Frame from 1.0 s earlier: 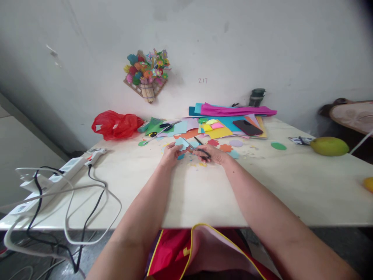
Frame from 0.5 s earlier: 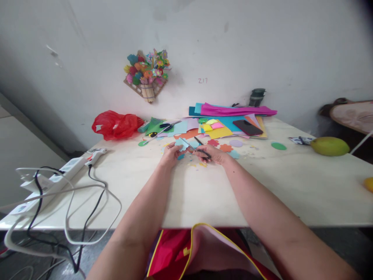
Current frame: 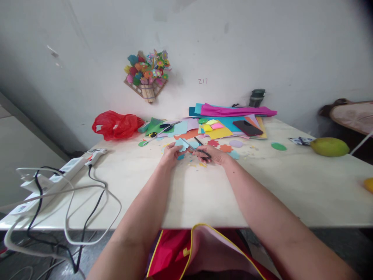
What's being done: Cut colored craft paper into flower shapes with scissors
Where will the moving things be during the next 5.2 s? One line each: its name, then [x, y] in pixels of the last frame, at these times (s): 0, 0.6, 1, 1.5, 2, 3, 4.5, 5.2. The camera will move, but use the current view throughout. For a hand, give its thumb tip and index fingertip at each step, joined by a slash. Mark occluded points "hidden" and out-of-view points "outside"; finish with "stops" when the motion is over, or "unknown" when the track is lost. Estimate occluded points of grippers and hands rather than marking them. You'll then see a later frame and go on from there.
black-handled scissors: [197, 151] [197, 151] [197, 151] [197, 151] [197, 151] [197, 152] [200, 142] [203, 138]
light blue paper flower: [182, 145] [182, 144] [182, 145] [182, 145] [182, 146] [182, 148] [188, 151] [189, 152]
left hand: [183, 146]/[182, 143] [183, 146]/[182, 143] [183, 146]/[182, 143] [185, 147]/[185, 146] [186, 147]/[186, 147] [185, 147]/[184, 147] [191, 151]/[188, 152] [191, 151]/[189, 153]
right hand: [193, 155]/[198, 157] [193, 156]/[197, 157] [194, 155]/[196, 156] [194, 154]/[196, 156] [194, 156]/[196, 156] [195, 154]/[195, 157] [194, 150]/[196, 143] [195, 144]/[199, 139]

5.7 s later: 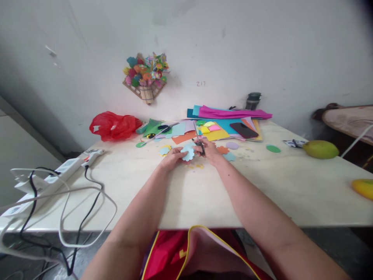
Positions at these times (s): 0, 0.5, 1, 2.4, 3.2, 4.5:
light blue paper flower: [188, 153] [187, 152] [187, 151] [184, 145] [186, 146] [189, 149]
left hand: [189, 153]/[189, 154] [189, 153]/[185, 153] [186, 150]/[183, 151] [183, 146]/[178, 147] [185, 149]/[181, 144] [184, 145]/[186, 144]

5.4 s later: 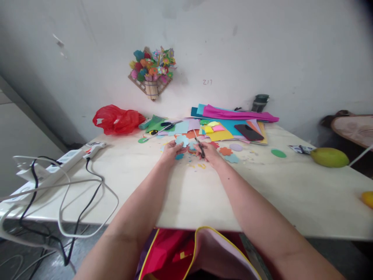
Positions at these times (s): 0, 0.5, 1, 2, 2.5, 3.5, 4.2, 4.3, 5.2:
black-handled scissors: [199, 144] [197, 148] stops
right hand: [191, 145]/[196, 147] [192, 150]/[196, 154] [191, 151]/[196, 156] [190, 154]/[196, 157] [190, 156]/[197, 157] [191, 156]/[194, 158] stops

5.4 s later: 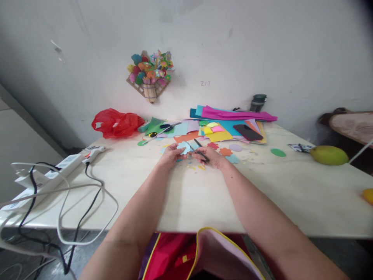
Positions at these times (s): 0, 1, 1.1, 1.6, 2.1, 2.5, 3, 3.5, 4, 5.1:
black-handled scissors: [197, 152] [198, 153] [197, 153] [197, 153] [197, 153] [198, 151] [201, 143] [198, 145] [198, 145] [196, 152]
light blue paper flower: [184, 148] [188, 150] [188, 150] [189, 151] [188, 151] [187, 149] [188, 154] [188, 154] [182, 149] [181, 149]
right hand: [193, 156]/[194, 157] [192, 157]/[195, 158] [192, 156]/[195, 157] [192, 156]/[195, 158] [192, 156]/[194, 157] [192, 156]/[195, 156] [194, 150]/[197, 144] [193, 153]/[194, 145] [190, 151]/[195, 147] [190, 158]/[196, 159]

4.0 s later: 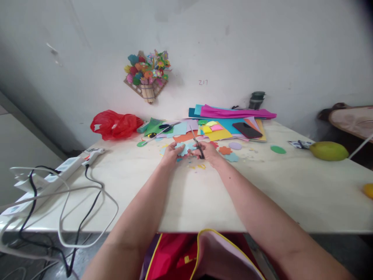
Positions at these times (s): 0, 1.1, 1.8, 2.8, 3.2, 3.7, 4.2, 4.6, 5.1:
black-handled scissors: [197, 144] [196, 151] [195, 152] [196, 151] [197, 147] [195, 146] [197, 145] [196, 150] [194, 152]
light blue paper flower: [182, 149] [180, 149] [180, 150] [181, 148] [182, 146] [177, 143] [177, 144] [176, 144] [173, 144]
left hand: [187, 146]/[184, 146] [186, 148]/[183, 147] [186, 148]/[185, 149] [183, 147]/[183, 147] [182, 147]/[183, 144] [176, 143]/[176, 139] [181, 145]/[179, 142] [181, 143]/[178, 142] [179, 143]/[175, 142]
right hand: [189, 151]/[194, 147] [190, 157]/[196, 159] [191, 159]/[194, 158] [190, 155]/[195, 158] [191, 151]/[194, 150] [195, 154]/[197, 151] [191, 153]/[195, 151] [190, 154]/[195, 153] [190, 156]/[193, 157]

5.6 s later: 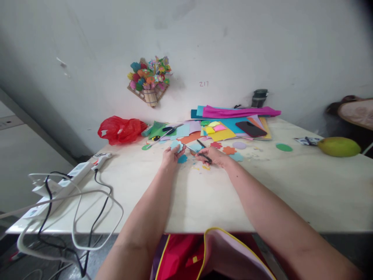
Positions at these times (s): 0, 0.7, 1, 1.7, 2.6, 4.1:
black-handled scissors: [198, 153] [198, 154] [197, 154] [198, 154] [202, 146] [203, 149]
light blue paper flower: [176, 146] [176, 146] [176, 146] [176, 146] [179, 143] [183, 141]
right hand: [196, 159]/[196, 159] [196, 159]/[197, 159] [196, 160]/[197, 159] [196, 160]/[197, 159] [200, 154]/[204, 150] [206, 153]/[205, 150]

